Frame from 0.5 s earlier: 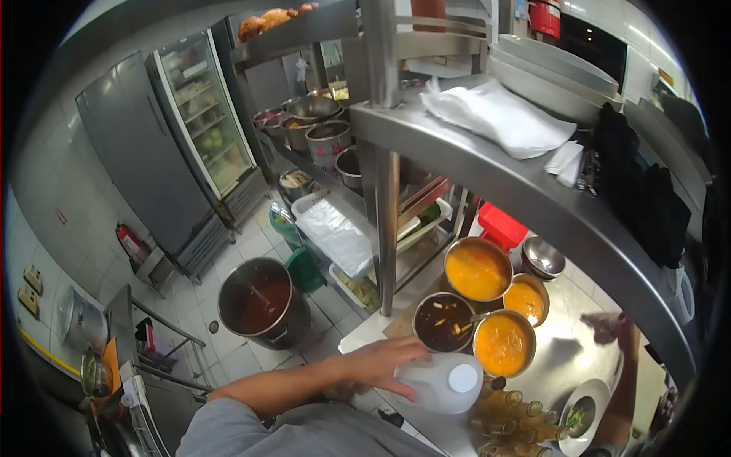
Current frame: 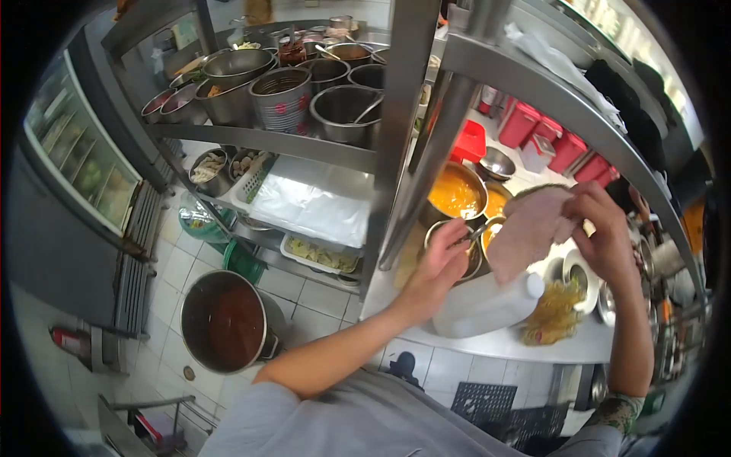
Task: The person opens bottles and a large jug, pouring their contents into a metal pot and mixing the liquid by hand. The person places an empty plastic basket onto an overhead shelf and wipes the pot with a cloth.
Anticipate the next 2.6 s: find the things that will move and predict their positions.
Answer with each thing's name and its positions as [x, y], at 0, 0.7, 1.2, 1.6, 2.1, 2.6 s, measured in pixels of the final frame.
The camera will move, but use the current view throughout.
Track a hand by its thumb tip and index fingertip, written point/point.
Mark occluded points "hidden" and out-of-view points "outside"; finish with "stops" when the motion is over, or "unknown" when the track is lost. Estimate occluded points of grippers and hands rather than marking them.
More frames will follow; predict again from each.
pinkish wiping cloth: [530, 230] [264, 325] [221, 349] [212, 273] [171, 326] [195, 351]
left hand: [459, 253]/[461, 226] [277, 293]/[297, 292] [213, 355]/[206, 335] [149, 388]/[144, 381] [166, 414]/[164, 409] [174, 413]/[174, 410]
right hand: [575, 226]/[568, 211] [250, 375]/[278, 314] [219, 356]/[227, 343] [206, 275]/[216, 263] [176, 335]/[169, 324] [200, 352]/[190, 349]

